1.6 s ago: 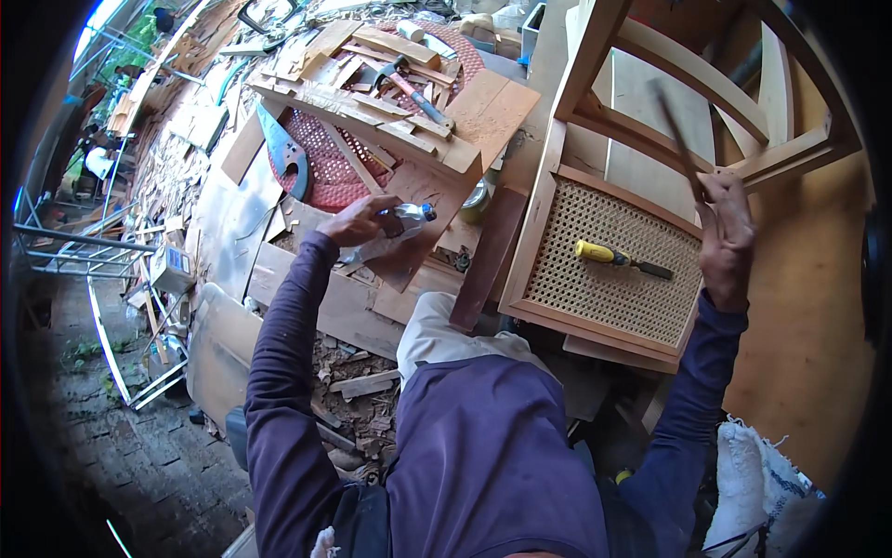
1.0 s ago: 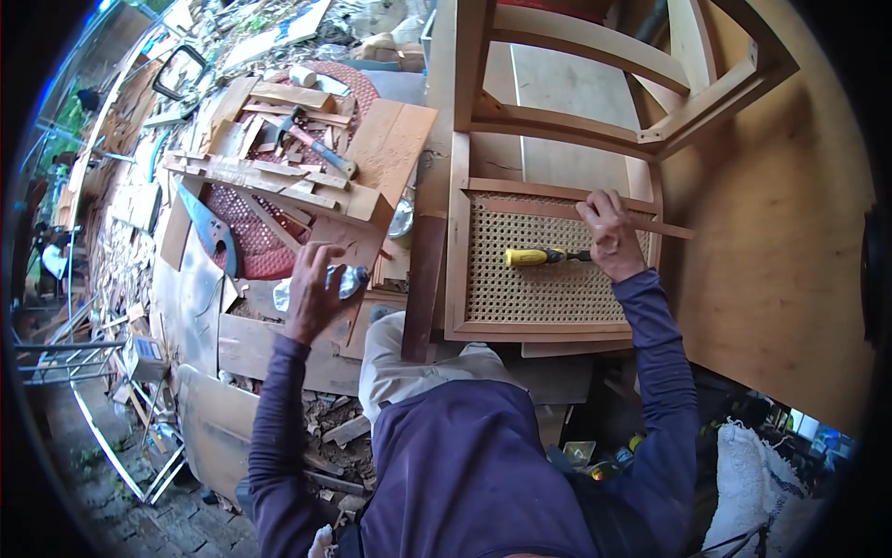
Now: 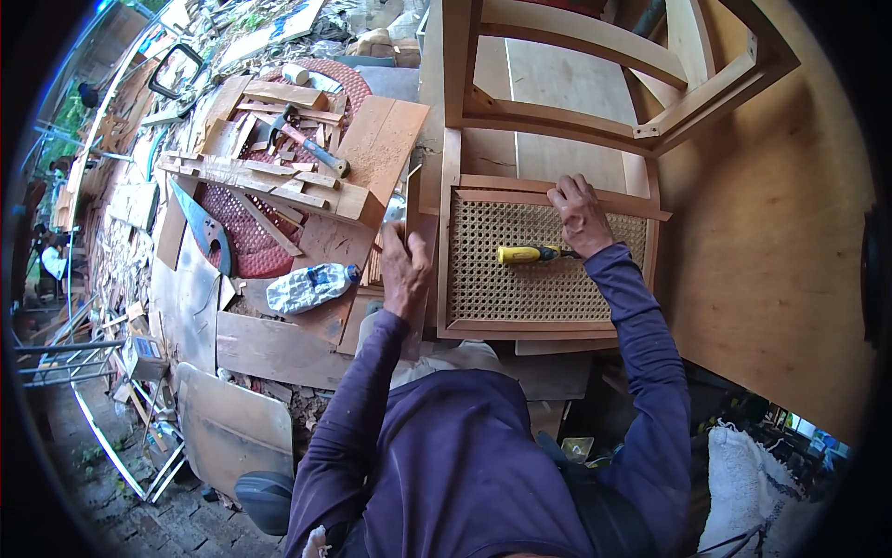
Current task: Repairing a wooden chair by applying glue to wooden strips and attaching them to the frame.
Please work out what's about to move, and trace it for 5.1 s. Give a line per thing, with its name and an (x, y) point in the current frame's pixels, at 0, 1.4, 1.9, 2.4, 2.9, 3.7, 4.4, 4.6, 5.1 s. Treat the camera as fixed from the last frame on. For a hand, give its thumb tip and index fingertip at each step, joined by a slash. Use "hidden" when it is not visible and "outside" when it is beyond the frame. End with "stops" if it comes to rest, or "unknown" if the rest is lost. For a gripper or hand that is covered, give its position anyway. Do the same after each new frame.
long thin wooden strip: (566, 198) (558, 196) (564, 200) (559, 196) stops
short thin wooden strip: (413, 227) (421, 176) (420, 174) (420, 171) (417, 179) (433, 188) (400, 251) (394, 291) (431, 307)
left hand: (412, 233)/(404, 226) (442, 187)/(423, 188) (440, 188)/(419, 188) (439, 185)/(419, 187) (446, 191)/(441, 194) (454, 196)/(428, 198) (398, 256)/(406, 252) (394, 292)/(398, 295) (426, 299)/(435, 299)
right hand: (566, 210)/(556, 199) (534, 206)/(537, 200) (530, 207)/(537, 206) (599, 221)/(620, 203) (609, 233)/(619, 212) (517, 206)/(516, 198) (514, 195)/(510, 177) (499, 238)/(498, 222) (478, 295)/(472, 295)

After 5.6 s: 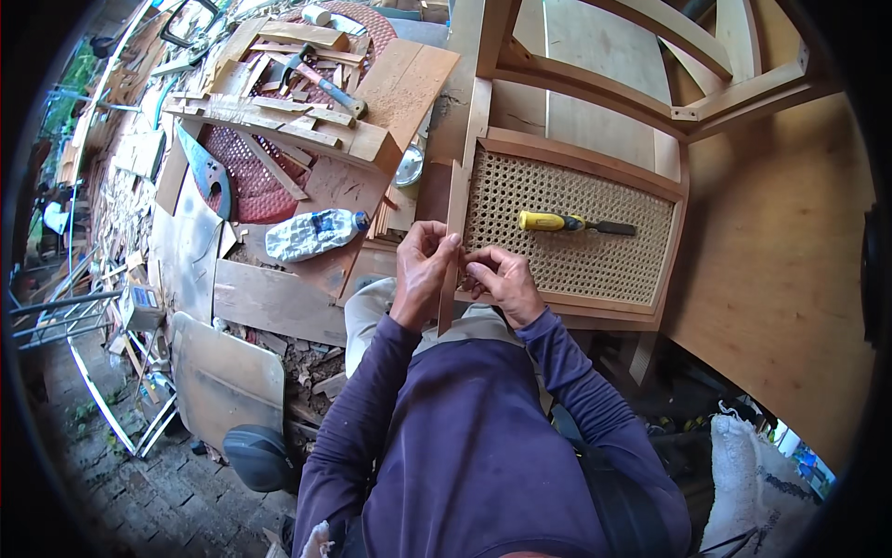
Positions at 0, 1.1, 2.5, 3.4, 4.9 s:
plastic glue bottle with blue cap: (314, 233) (314, 233) (331, 251) (327, 247) (355, 274)
short thin wooden strip: (452, 248) (464, 251) (408, 258) (404, 261) (412, 248)
left hand: (457, 236)/(452, 231) (462, 236)/(463, 234) (316, 268)/(312, 240) (307, 260)/(303, 238) (345, 287)/(332, 273)
right hand: (469, 266)/(463, 264) (473, 264)/(460, 259) (412, 285)/(402, 269) (415, 289)/(405, 272) (416, 272)/(414, 265)

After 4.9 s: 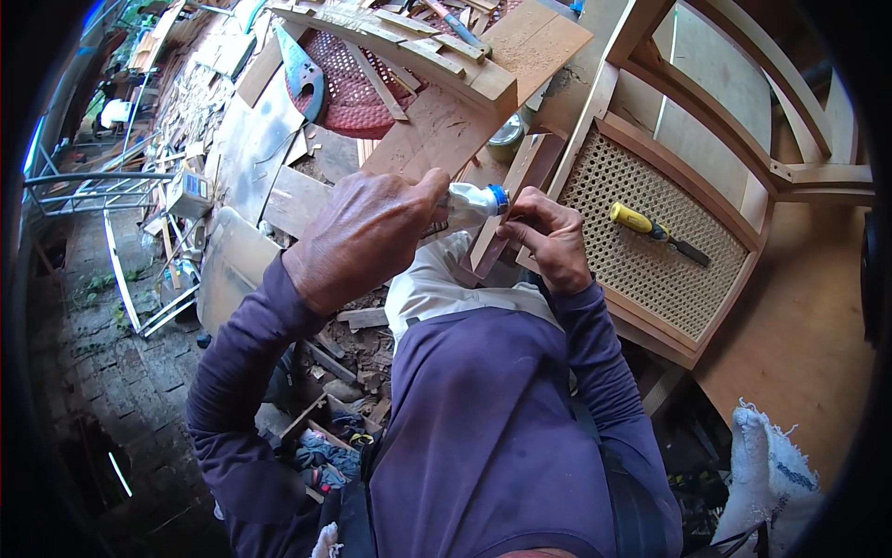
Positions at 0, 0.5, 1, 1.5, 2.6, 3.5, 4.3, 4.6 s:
plastic glue bottle with blue cap: (449, 209) (455, 192) (449, 230) (449, 246) (434, 250) (434, 251) (447, 239) (466, 216)
short thin wooden strip: (505, 205) (501, 210) (511, 209) (546, 184) (573, 168) (574, 165) (563, 165) (554, 163)
left hand: (433, 220)/(425, 200) (432, 201)/(421, 183) (435, 239)/(428, 217) (434, 257)/(426, 236) (420, 262)/(407, 246) (412, 261)/(417, 240) (426, 245)/(420, 226) (442, 217)/(439, 204)
right hand: (501, 230)/(502, 222) (500, 238)/(498, 225) (507, 234)/(504, 223) (527, 221)/(525, 194) (574, 188)/(571, 155) (577, 188)/(570, 156) (555, 195)/(551, 163) (539, 201)/(538, 170)

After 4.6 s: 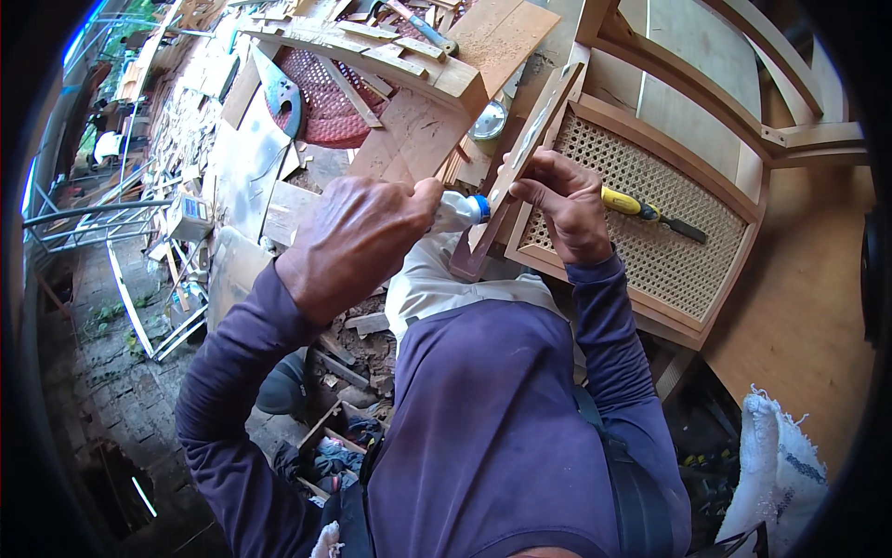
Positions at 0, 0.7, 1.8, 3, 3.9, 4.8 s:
plastic glue bottle with blue cap: (438, 213) (414, 229) (373, 171) stops
short thin wooden strip: (525, 149) (554, 148) (533, 165) stops
left hand: (414, 217)/(409, 205) (399, 236)/(388, 220) (374, 165)/(379, 148) (532, 210)/(534, 181) (541, 205)/(547, 163) (536, 195)/(545, 153)
right hand: (514, 190)/(510, 158) (552, 171)/(545, 142) (539, 179)/(530, 157) (591, 177)/(594, 158) (613, 137)/(607, 128) (559, 273)/(556, 256)

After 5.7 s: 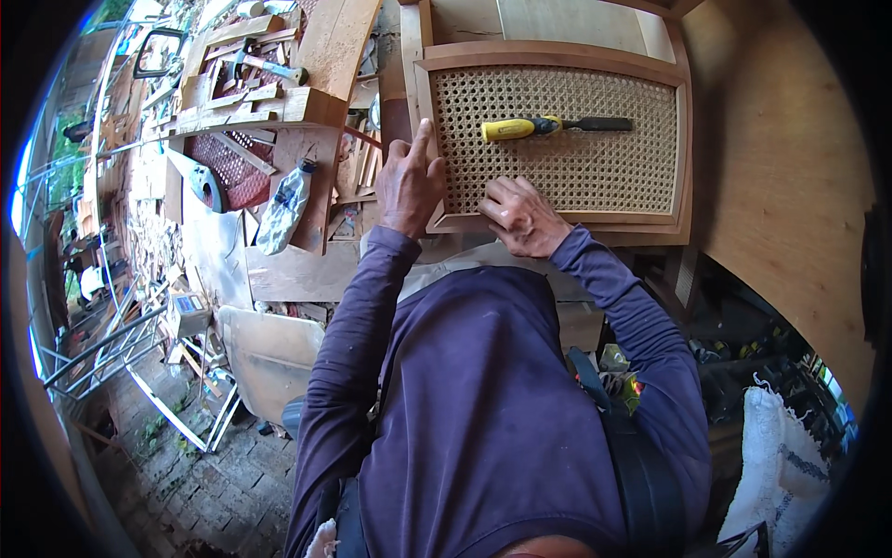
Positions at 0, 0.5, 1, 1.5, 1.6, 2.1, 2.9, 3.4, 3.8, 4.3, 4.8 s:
long thin wooden strip: (560, 219) (560, 219) (560, 219) (560, 219) (560, 219) (567, 220) (574, 258) (568, 259) (496, 189) (490, 201) (497, 195)
left hand: (434, 165)/(422, 123) (445, 168)/(427, 122) (443, 199)/(428, 119) (442, 201)/(422, 123) (446, 201)/(429, 124) (459, 200)/(457, 173) (433, 261)/(438, 255) (429, 278)/(430, 271) (383, 269)/(383, 262) (391, 278)/(390, 272) (400, 271)/(400, 266)
right hand: (496, 228)/(488, 211) (499, 210)/(495, 199) (502, 214)/(498, 202) (499, 214)/(497, 202) (500, 217)/(496, 203) (485, 216)/(484, 207) (558, 247)/(553, 236) (544, 256)/(543, 239) (673, 179)/(686, 182) (671, 169)/(678, 173) (671, 165)/(683, 165)

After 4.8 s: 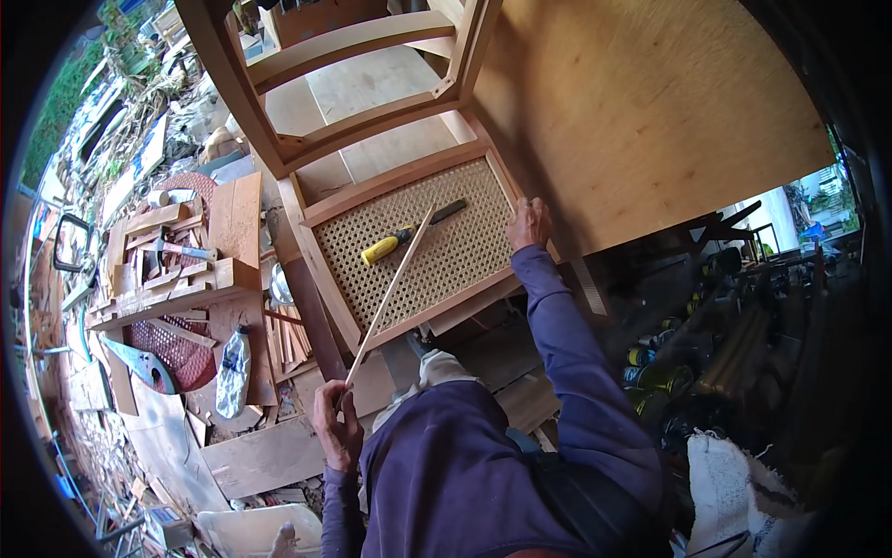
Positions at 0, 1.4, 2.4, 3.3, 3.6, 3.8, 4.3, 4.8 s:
plastic glue bottle with blue cap: (233, 372) (233, 372) (235, 361) (245, 395) (242, 391) (238, 395) (236, 394) (259, 415)
long thin wooden strip: (389, 293) (381, 235) (424, 291) (320, 382) (314, 390) (314, 391) (313, 387) (337, 378)
short thin wooden strip: (509, 194) (483, 178) (454, 204) stops
left hand: (346, 394)/(344, 389) (343, 312)/(345, 314) (244, 361)/(217, 343) (254, 398)/(240, 371) (245, 395)/(233, 369) (241, 395)/(230, 369) (238, 395)/(229, 369) (256, 421)/(243, 391)
right hand: (514, 215)/(523, 208) (494, 197)/(500, 183) (436, 289)/(424, 273) (338, 407)/(329, 398) (338, 411)/(327, 399) (338, 412)/(327, 400) (340, 404)/(328, 396) (347, 404)/(326, 399)

